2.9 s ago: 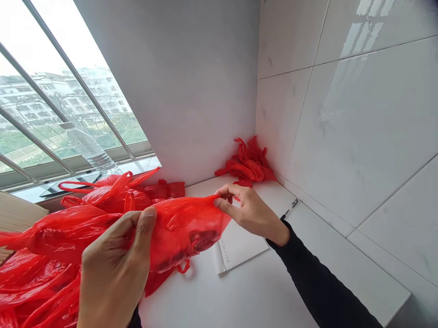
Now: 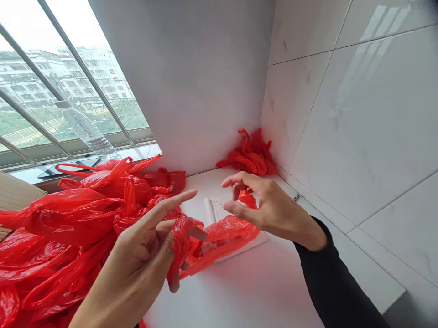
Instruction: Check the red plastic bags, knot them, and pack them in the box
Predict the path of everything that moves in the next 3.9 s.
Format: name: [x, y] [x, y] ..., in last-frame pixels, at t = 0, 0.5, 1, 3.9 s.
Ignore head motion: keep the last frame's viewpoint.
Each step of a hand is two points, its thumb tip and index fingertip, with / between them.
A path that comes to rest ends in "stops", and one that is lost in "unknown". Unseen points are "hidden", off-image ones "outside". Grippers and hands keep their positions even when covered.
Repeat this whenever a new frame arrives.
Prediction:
red plastic bag with small packets: [219, 240] [213, 244] [220, 245] [227, 251]
left hand: [188, 229]/[190, 199] [192, 238]/[199, 204] [196, 252]/[200, 202] [185, 234]/[200, 201]
right hand: [229, 208]/[226, 197] [223, 236]/[222, 243] [225, 247]/[223, 246] [221, 240]/[226, 247]

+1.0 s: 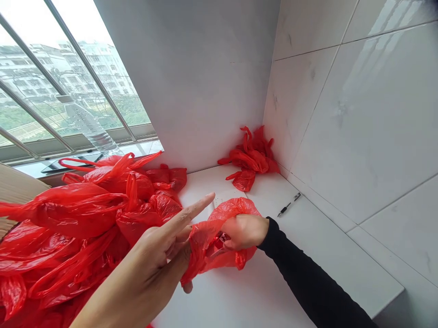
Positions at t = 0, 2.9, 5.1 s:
red plastic bag with small packets: [220, 241] [228, 246] [207, 242]
left hand: [197, 247]/[202, 198] [187, 228]/[201, 196] [148, 208]/[139, 225]
right hand: [225, 243]/[223, 242] [221, 236]/[227, 242] [240, 198]/[227, 186]

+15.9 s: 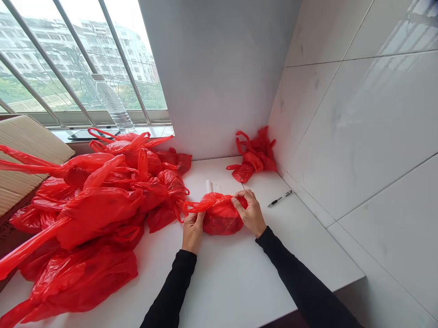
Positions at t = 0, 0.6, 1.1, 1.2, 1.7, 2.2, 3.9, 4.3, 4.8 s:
red plastic bag with small packets: [220, 215] [219, 219] [219, 215] [219, 215] [215, 221] [213, 244] [227, 272] [225, 277] [217, 261]
left hand: [205, 207]/[207, 212] [199, 206]/[201, 210] [192, 205]/[198, 202] [192, 204]/[197, 203] [189, 209]/[192, 210] [184, 229]/[181, 234] [184, 278]/[160, 240] [199, 274]/[187, 243] [196, 290]/[207, 293]
right hand: [235, 199]/[235, 199] [234, 200]/[234, 202] [240, 196]/[242, 198] [240, 198]/[242, 196] [236, 202]/[237, 203] [229, 216]/[230, 219] [244, 235]/[230, 237] [228, 262]/[214, 245] [225, 226]/[225, 229]

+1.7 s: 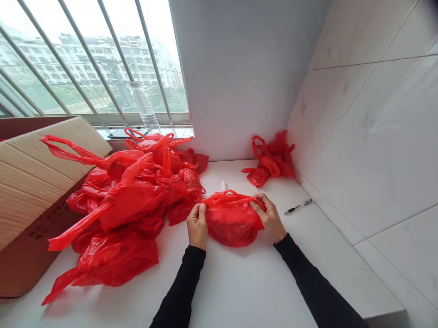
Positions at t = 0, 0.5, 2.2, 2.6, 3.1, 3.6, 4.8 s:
red plastic bag with small packets: [231, 220] [230, 241] [244, 269] [241, 274] [233, 258] [232, 255] [234, 263]
left hand: [207, 205]/[210, 206] [204, 222]/[200, 227] [207, 266]/[186, 228] [217, 266]/[208, 235] [213, 281]/[222, 287] [218, 280]/[225, 287] [207, 269]/[209, 273]
right hand: [253, 203]/[254, 204] [247, 215]/[247, 219] [262, 236]/[247, 237] [244, 260]/[230, 242] [241, 225]/[241, 229] [242, 223]/[240, 227] [235, 257]/[228, 255]

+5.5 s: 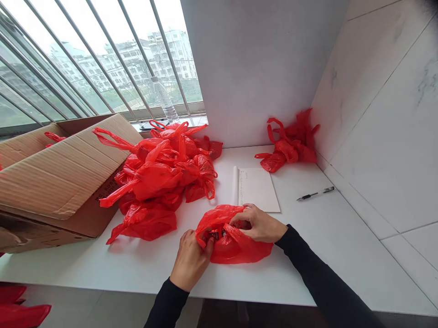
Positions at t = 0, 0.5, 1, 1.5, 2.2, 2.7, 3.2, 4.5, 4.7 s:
left hand: [209, 238]/[212, 239] [211, 241]/[210, 249] [215, 237]/[219, 235] [214, 245]/[230, 237] [223, 251]/[226, 243] [214, 238]/[220, 225] [216, 235]/[219, 220] [222, 234]/[232, 236] [220, 229]/[229, 229]
right hand: [236, 231]/[232, 231] [236, 233]/[236, 232] [237, 231]/[236, 231] [243, 224]/[237, 228] [248, 219]/[234, 217] [248, 221]/[237, 222] [246, 222]/[237, 224] [248, 217]/[238, 219] [248, 216]/[238, 217]

